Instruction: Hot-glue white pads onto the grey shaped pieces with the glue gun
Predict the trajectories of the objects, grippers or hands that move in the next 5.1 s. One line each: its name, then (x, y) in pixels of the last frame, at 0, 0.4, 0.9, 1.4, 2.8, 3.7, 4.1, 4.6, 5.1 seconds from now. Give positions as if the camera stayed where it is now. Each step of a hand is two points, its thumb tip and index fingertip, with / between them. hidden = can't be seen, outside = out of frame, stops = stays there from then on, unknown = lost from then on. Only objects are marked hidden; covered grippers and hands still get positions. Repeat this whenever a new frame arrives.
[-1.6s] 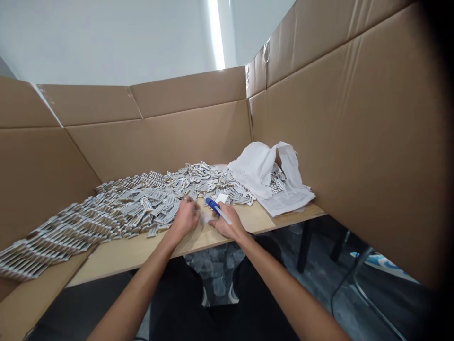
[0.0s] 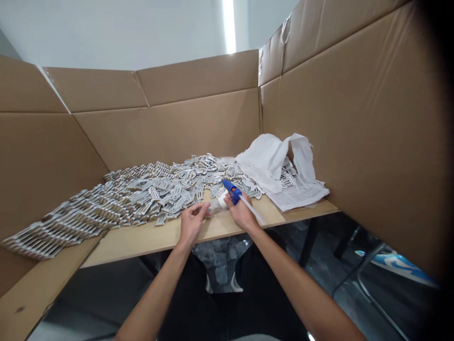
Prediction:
blue hot glue gun: (232, 191) (227, 194) (224, 196) (220, 199) hidden (247, 193) (226, 194) (219, 209) (217, 211)
grey arch-shaped piece: (215, 206) (214, 205) (211, 207) (209, 209) hidden (208, 209) (191, 214) (194, 220) (195, 221)
right hand: (225, 199)/(227, 198) (219, 202)/(224, 202) (221, 205)/(223, 204) (218, 209)/(223, 206) unknown

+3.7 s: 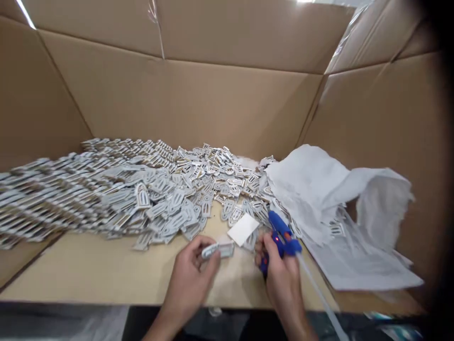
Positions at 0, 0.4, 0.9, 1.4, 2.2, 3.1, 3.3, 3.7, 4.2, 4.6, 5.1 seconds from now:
blue hot glue gun: (282, 237) (260, 246) (240, 264) (234, 263) (233, 268) (229, 273) (223, 280) (228, 275) (244, 260) (235, 266) (230, 272)
grey arch-shaped piece: (219, 250) (192, 258) (194, 270) (195, 271) (194, 274) (193, 272) (192, 267) (194, 265) (190, 261) (188, 266) (190, 270)
left hand: (223, 251)/(217, 250) (199, 268)/(190, 252) (199, 269)/(198, 270) (201, 270)/(205, 264) (198, 276)/(197, 276) (198, 274)/(199, 277) (196, 271)/(199, 273) (200, 276)/(201, 250) (195, 264)/(185, 256) (196, 267)/(188, 262) (197, 271)/(189, 266)
right hand: (264, 235)/(258, 240) (252, 260)/(242, 256) (232, 276)/(233, 286) (225, 278)/(237, 286) (222, 281)/(236, 289) (217, 288)/(232, 287) (213, 297)/(231, 293) (216, 291)/(233, 288) (231, 277)/(236, 276) (224, 283)/(232, 277) (219, 286)/(237, 289)

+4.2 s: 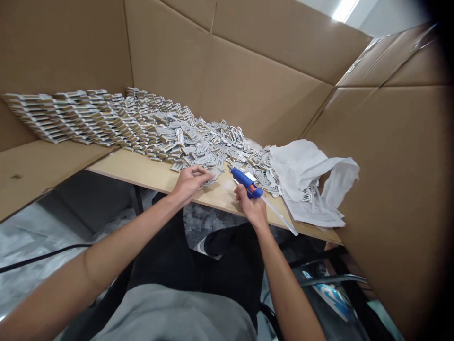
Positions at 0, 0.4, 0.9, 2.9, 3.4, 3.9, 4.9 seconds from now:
blue hot glue gun: (246, 182) (240, 185) (236, 186) hidden (259, 180) (261, 180) (266, 180)
grey arch-shaped piece: (212, 176) (212, 177) (213, 178) (225, 189) (230, 184) stops
left hand: (217, 176)/(208, 175) (218, 176)/(210, 177) (220, 177)/(211, 178) (225, 184)/(222, 184) (223, 175)/(216, 181) (227, 187)/(222, 190) (226, 184)/(220, 190)
right hand: (238, 185)/(237, 195) (232, 188)/(234, 195) (229, 189)/(238, 198) unknown

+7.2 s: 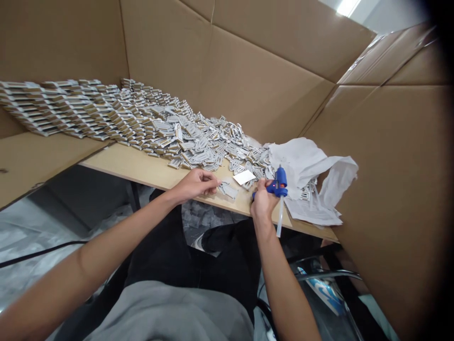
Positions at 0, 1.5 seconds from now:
grey arch-shaped piece: (228, 189) (162, 126)
left hand: (224, 183)/(216, 190) (190, 138)/(187, 144)

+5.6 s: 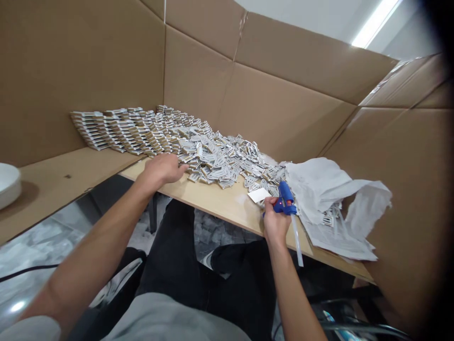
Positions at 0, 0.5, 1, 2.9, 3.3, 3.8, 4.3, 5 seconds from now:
left hand: (188, 170)/(177, 171) (206, 181)/(203, 185) (208, 184)/(207, 187) (193, 189)/(197, 188) (190, 172)/(194, 172) (159, 122)/(163, 140) (151, 150)/(142, 155) (199, 166)/(193, 178)

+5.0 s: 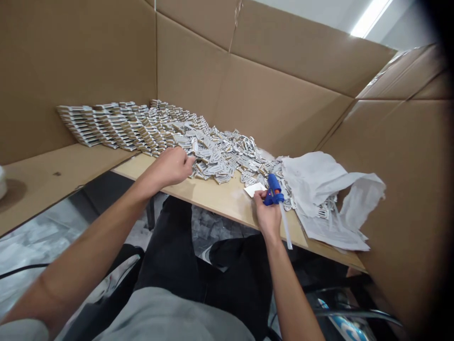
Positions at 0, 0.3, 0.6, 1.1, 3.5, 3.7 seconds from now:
blue hot glue gun: (274, 189) (241, 195) stops
left hand: (194, 161)/(188, 173) (198, 177)/(202, 173) (199, 171)/(205, 168) (206, 172)/(207, 175) (162, 159)/(156, 161) (180, 164)/(165, 173)
right hand: (256, 194)/(258, 195) (236, 208)/(243, 204) (240, 206)/(245, 205) (241, 207)/(245, 205) (238, 205)/(246, 205) (237, 205)/(245, 205)

